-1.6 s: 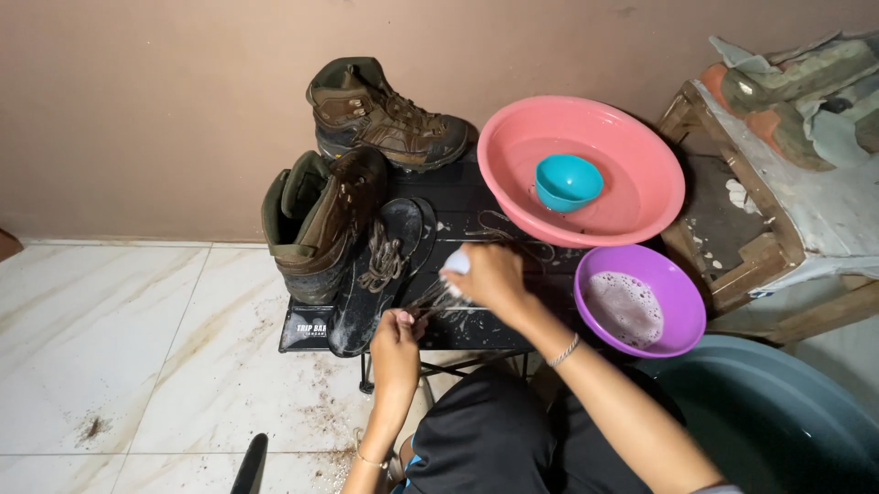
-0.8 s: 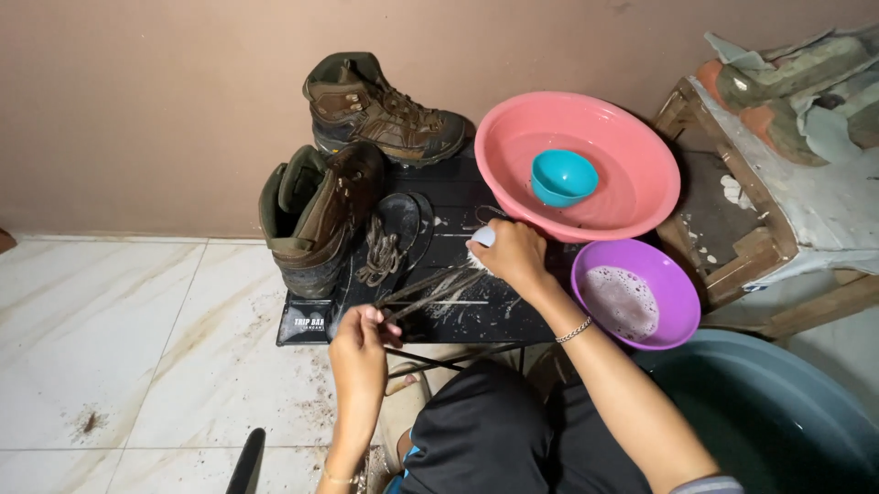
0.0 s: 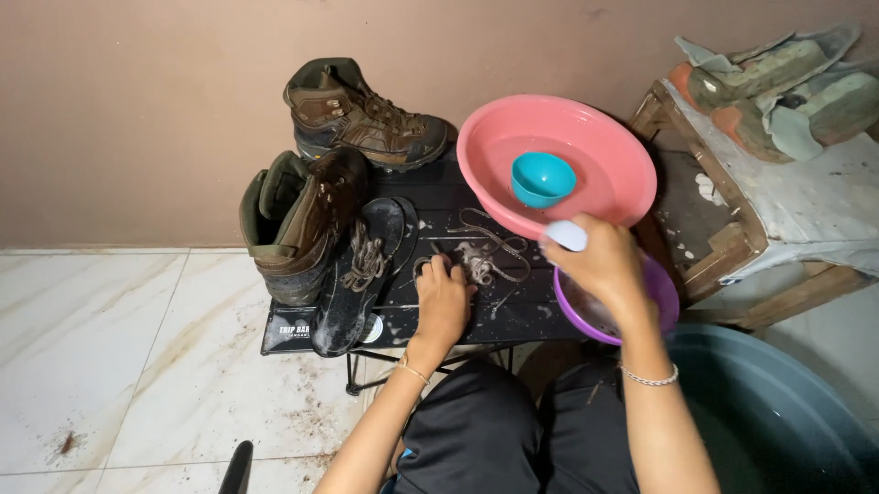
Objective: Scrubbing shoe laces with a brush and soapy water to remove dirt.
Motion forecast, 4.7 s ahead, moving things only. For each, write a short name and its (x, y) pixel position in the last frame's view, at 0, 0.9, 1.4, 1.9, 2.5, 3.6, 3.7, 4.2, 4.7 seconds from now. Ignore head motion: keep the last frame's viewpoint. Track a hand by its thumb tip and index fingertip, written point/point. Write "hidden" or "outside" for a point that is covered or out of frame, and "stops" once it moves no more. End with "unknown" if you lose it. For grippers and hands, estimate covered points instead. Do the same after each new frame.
white scrub brush: (567, 239) (454, 276) (476, 243) (600, 253) (525, 242) (478, 244) (485, 246) (593, 292) (491, 247)
wet brown shoelace: (478, 261) (425, 283) (440, 287) (470, 250) (462, 260) (432, 272) (437, 271) (454, 259) (441, 268)
left hand: (475, 292)/(458, 280) (420, 313)/(417, 319) (413, 314)/(412, 314) (466, 293)/(445, 264) (460, 295)/(444, 283) (415, 304)/(415, 307) (417, 310)/(415, 288) (450, 290)/(448, 285) (450, 297)/(429, 290)
right hand: (539, 243)/(564, 241) (441, 282)/(457, 270) (465, 253)/(484, 241) (571, 260)/(597, 264) (504, 247)/(526, 237) (463, 252)/(483, 242) (470, 252)/(490, 241) (571, 286)/(585, 274) (473, 253)/(494, 241)

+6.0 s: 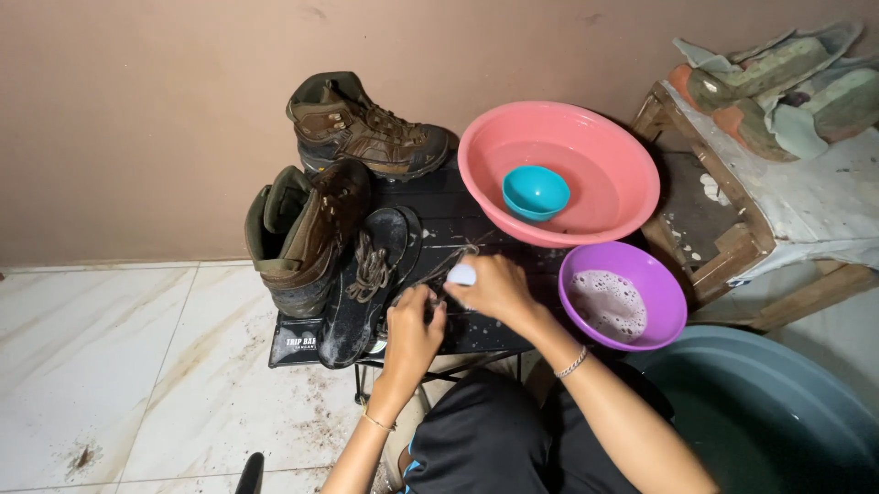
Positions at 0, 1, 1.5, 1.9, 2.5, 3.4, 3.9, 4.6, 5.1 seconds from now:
white scrub brush: (463, 276) (504, 258) (589, 248) (577, 249) (453, 278) (469, 257) (438, 302) (586, 247) (614, 296)
wet brown shoelace: (439, 279) (450, 268) (449, 271) (449, 269) (423, 284) (429, 282) (431, 273) (468, 213) (444, 283)
left hand: (442, 307)/(433, 306) (428, 303)/(428, 290) (436, 306)/(434, 296) (440, 306)/(440, 297) (425, 321)/(427, 315) (416, 324)/(420, 317) (406, 331)/(417, 324) (457, 186)/(469, 177) (408, 314)/(397, 304)
right hand: (448, 287)/(459, 276) (485, 264)/(506, 259) (563, 248)/(593, 255) (555, 257)/(578, 252) (444, 287)/(457, 275) (457, 267)/(477, 257) (421, 312)/(448, 307) (569, 230)/(586, 234) (590, 280)/(618, 269)

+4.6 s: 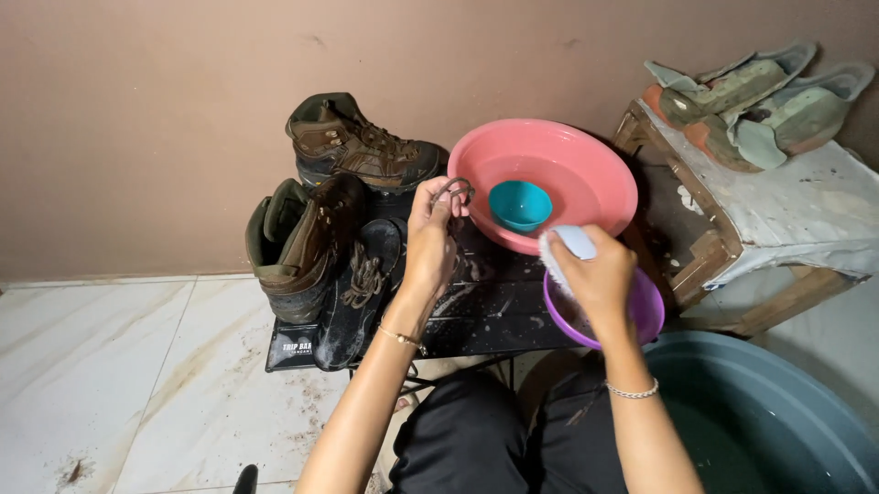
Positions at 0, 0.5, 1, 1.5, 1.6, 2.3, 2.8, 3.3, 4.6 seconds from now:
white scrub brush: (569, 251) (598, 300) (520, 268) (435, 289) (456, 259) (457, 256) (424, 290) (446, 273) (430, 279)
wet brown shoelace: (457, 220) (437, 289) (458, 292) (446, 321) (435, 303) (438, 307) (427, 326) (428, 311) (420, 314)
left hand: (446, 195)/(458, 187) (402, 319)/(392, 310) (445, 287)/(443, 289) (420, 317)/(422, 309) (421, 339)/(415, 315) (452, 356)/(404, 321) (425, 347)/(405, 323) (398, 355)/(407, 331) (408, 337)/(402, 337)
right hand: (552, 236)/(569, 239) (575, 284)/(602, 274) (502, 268)/(520, 256) (423, 297)/(438, 285) (447, 271)/(460, 258) (443, 258)/(467, 250) (408, 300)/(430, 287) (432, 274)/(460, 264) (415, 287)/(439, 275)

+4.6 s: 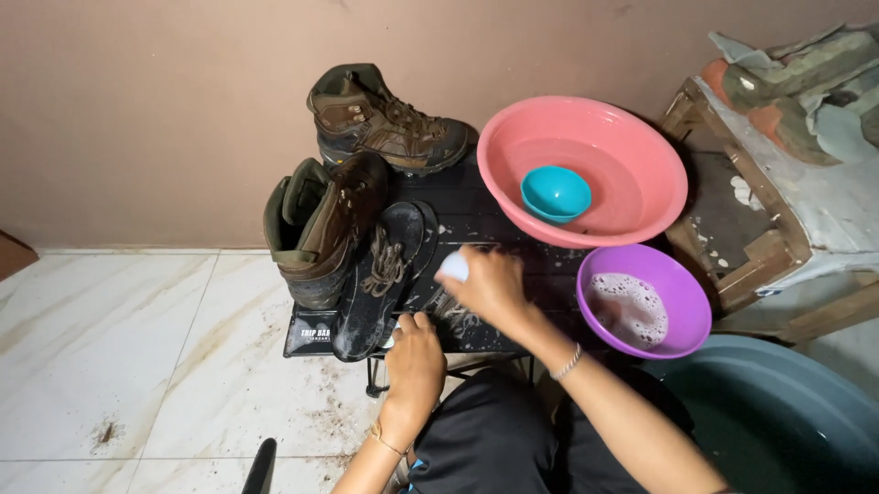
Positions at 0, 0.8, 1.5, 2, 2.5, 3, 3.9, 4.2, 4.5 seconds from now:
white scrub brush: (455, 269) (492, 245) (583, 247) (448, 274) (485, 257) (574, 243) (493, 241) (495, 244) (480, 251)
wet brown shoelace: (442, 305) (457, 292) (485, 265) (466, 311) (448, 295) (499, 274) (475, 290) (471, 293) (464, 297)
left hand: (429, 328)/(422, 326) (426, 328)/(418, 330) (465, 288)/(457, 281) (455, 307)/(460, 313) (434, 305)/(446, 313) (479, 270)/(477, 273) (453, 292)/(456, 298) (450, 298)/(454, 299) (451, 307)/(452, 308)
right hand: (439, 277)/(464, 266) (477, 249)/(505, 245) (558, 254)/(588, 243) (433, 283)/(451, 271) (470, 253)/(491, 249) (563, 218)/(578, 227) (483, 249)/(503, 240) (476, 254)/(497, 246) (469, 255)/(489, 249)

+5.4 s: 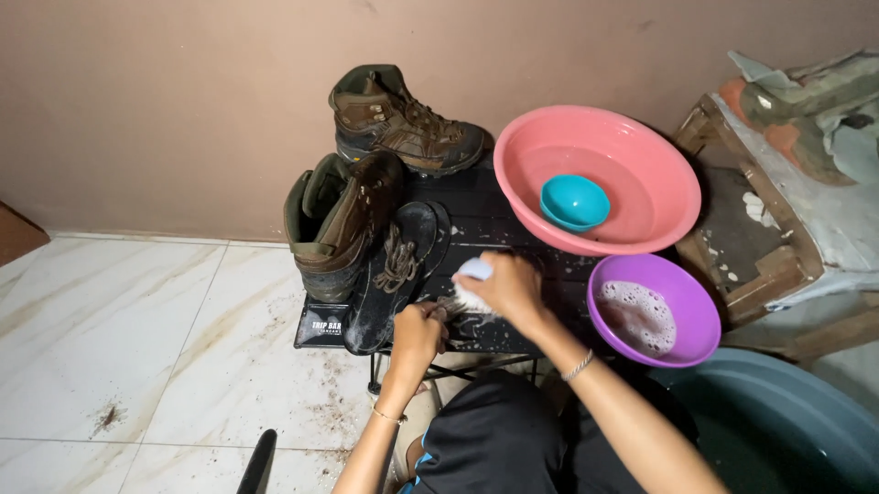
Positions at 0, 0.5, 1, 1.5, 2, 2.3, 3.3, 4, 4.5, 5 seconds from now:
white scrub brush: (474, 280) (488, 269) (532, 245) (471, 280) (483, 262) (475, 270) (471, 280) (635, 298) (486, 277) (497, 254)
wet brown shoelace: (450, 307) (443, 291) (479, 271) (460, 307) (465, 299) (465, 307) (462, 306) (491, 282) (466, 308) (479, 296)
left hand: (440, 311)/(445, 314) (413, 287)/(428, 299) (468, 298)/(450, 248) (460, 313)/(457, 310) (454, 320)/(452, 318) (453, 321)/(453, 319) (451, 315)/(441, 317) (448, 298)/(448, 299) (467, 307)/(467, 298) (456, 305)/(458, 299)
right hand: (458, 277)/(480, 273) (471, 263)/(498, 272) (523, 225)/(542, 243) (457, 285)/(477, 279) (468, 269)/(493, 265) (468, 270)/(492, 268) (456, 283)/(477, 277) (618, 285)/(644, 276) (473, 278)/(492, 265) (484, 260)/(504, 254)

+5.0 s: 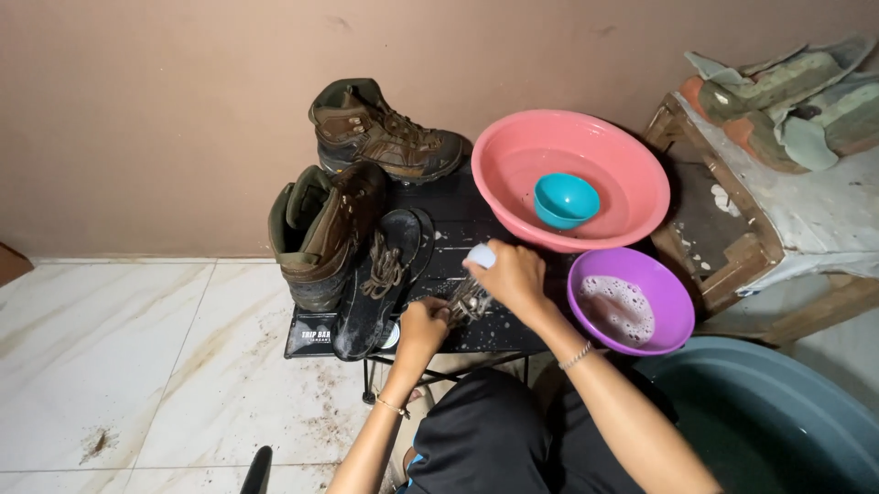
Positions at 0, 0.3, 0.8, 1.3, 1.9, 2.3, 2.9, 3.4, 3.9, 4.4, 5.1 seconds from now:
white scrub brush: (481, 258) (491, 254) (477, 256) (449, 293) (609, 301) (465, 287) (458, 292) (478, 263) (617, 284) (466, 288) (453, 280)
wet brown shoelace: (466, 301) (463, 297) (458, 299) (447, 315) (479, 280) (453, 314) (447, 316) (455, 302) (470, 276) (459, 309) (449, 311)
left hand: (444, 310)/(446, 304) (439, 317)/(441, 314) (439, 312)/(441, 307) (433, 316)/(431, 314) (470, 279)/(475, 276) (454, 309)/(460, 294) (452, 310)/(456, 301) (445, 310)/(450, 301) (466, 322)/(464, 296) (448, 323)/(450, 311) (428, 320)/(428, 324)
right hand: (468, 265)/(487, 257) (479, 260)/(500, 255) (464, 260)/(485, 253) (435, 302)/(455, 298) (585, 284)/(614, 279) (453, 282)/(478, 277) (444, 291)/(465, 289) (466, 262)/(490, 262) (589, 270)/(611, 275) (451, 287)/(475, 280) (440, 275)/(462, 270)

